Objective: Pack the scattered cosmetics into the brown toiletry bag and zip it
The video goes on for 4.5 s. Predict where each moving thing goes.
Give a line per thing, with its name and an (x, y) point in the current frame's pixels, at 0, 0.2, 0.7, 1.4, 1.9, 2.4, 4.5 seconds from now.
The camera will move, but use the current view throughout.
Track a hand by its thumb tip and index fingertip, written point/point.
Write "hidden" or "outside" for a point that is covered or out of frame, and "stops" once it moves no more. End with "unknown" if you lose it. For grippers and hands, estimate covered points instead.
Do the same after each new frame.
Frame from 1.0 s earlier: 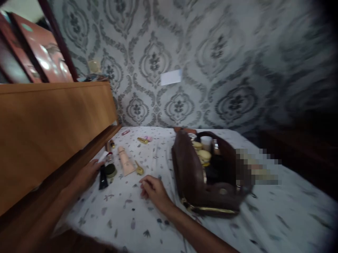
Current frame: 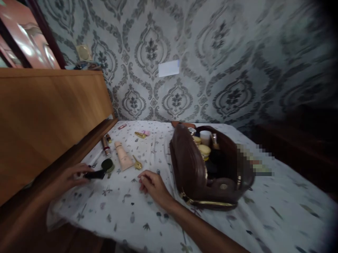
black cosmetic tube with silver cap: (92, 174) (107, 166) (161, 146) (222, 133) (228, 142) hidden (221, 143)
left hand: (90, 178)/(93, 173) (105, 177)/(109, 171) (156, 144)/(152, 141) (230, 139)/(223, 134) (229, 132)/(224, 129) (230, 144)/(224, 140) (153, 171)/(159, 171)

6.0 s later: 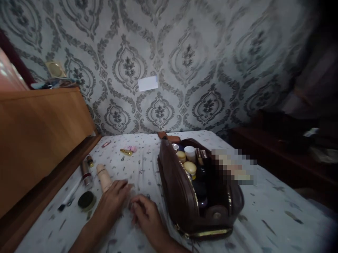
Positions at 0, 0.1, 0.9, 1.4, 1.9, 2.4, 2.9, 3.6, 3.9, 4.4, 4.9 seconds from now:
small gold bottle with thin tapered cap: hidden (125, 186) (125, 188) (155, 136) (181, 131) (176, 139) (178, 138) (182, 135) (183, 134) (183, 141) (183, 147)
left hand: (123, 193)/(133, 186) (121, 189)/(128, 184) (126, 191)/(124, 182) (159, 134)/(148, 129) (185, 128)/(180, 129) (184, 135)/(179, 136) (183, 143)/(178, 143) (179, 145)/(178, 144) (183, 133)/(182, 132) (186, 142)/(188, 142) (184, 136)/(185, 137)

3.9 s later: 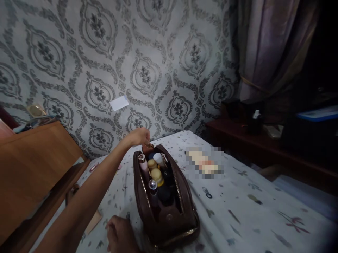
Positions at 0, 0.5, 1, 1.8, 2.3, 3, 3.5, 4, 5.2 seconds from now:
small gold bottle with thin tapered cap: (148, 144) (150, 150) (153, 155) stops
ornate gold mascara tube: (112, 171) (112, 171) (112, 171) (112, 171) (114, 172) (113, 197) (112, 219) (117, 214) (117, 214)
left hand: (146, 144)/(148, 142) (152, 151)/(155, 150) (147, 146)/(150, 146) (101, 201)/(103, 202) (105, 178)/(110, 170) (113, 201)/(116, 198) (111, 226)/(112, 216) (101, 222)/(105, 217) (96, 217)/(102, 214)
right hand: (105, 226)/(103, 232) (107, 229)/(103, 233) (106, 228)/(104, 234) (104, 228)/(103, 235) (101, 229)/(103, 235) (114, 207)/(117, 203) (106, 212)/(112, 215) (106, 205)/(110, 215) (108, 209)/(113, 216)

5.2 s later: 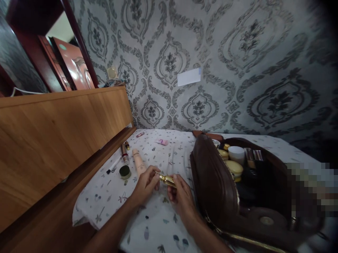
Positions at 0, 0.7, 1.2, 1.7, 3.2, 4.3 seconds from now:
ornate gold mascara tube: (167, 181) (169, 180) (168, 181) (175, 177) (180, 185) (168, 179)
pink and white cream tube: (162, 142) (162, 142) (162, 142) hidden (164, 169) (160, 165)
left hand: (160, 174)/(161, 174) (160, 174)/(161, 171) (162, 178)/(163, 178) (167, 141)/(168, 139) (158, 156)/(163, 150) (154, 158)/(156, 151)
right hand: (171, 173)/(170, 181) (172, 172)/(170, 179) (173, 173)/(170, 179) (182, 172)/(172, 179) (172, 180)/(170, 175) (170, 175)/(171, 176)

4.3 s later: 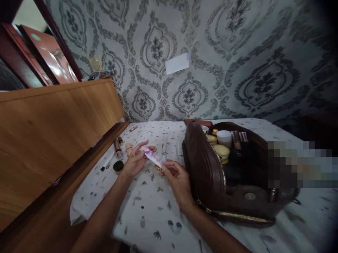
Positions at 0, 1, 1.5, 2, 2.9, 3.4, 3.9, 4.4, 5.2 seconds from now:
pink and white cream tube: (153, 157) (157, 160) (157, 155) (181, 109) (206, 122) (204, 126) (203, 130) stops
left hand: (145, 151)/(148, 143) (147, 150)/(148, 146) (150, 143)/(149, 139) (178, 93)/(169, 95) (210, 123)/(210, 119) unknown

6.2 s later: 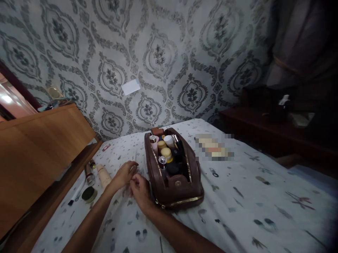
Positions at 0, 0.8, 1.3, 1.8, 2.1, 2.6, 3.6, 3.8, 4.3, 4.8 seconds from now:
ornate gold mascara tube: (128, 181) (128, 180) (124, 180) (125, 180) (125, 180) (125, 181) (157, 136) (155, 146) (159, 150) hidden
left hand: (135, 166)/(138, 166) (125, 182)/(128, 181) (119, 180)/(122, 176) (118, 174)/(117, 187) (118, 175)/(119, 182) (119, 177)/(119, 178) (158, 131)/(158, 133) (158, 143)/(159, 143) (156, 146)/(158, 147) (154, 152)/(157, 150)
right hand: (130, 181)/(131, 183) (132, 176)/(135, 174) (129, 175)/(130, 185) (127, 176)/(128, 181) (128, 174)/(130, 181) (129, 173)/(130, 183) (132, 172)/(129, 182) (132, 172)/(129, 182) (133, 176)/(129, 182) (134, 176)/(129, 183)

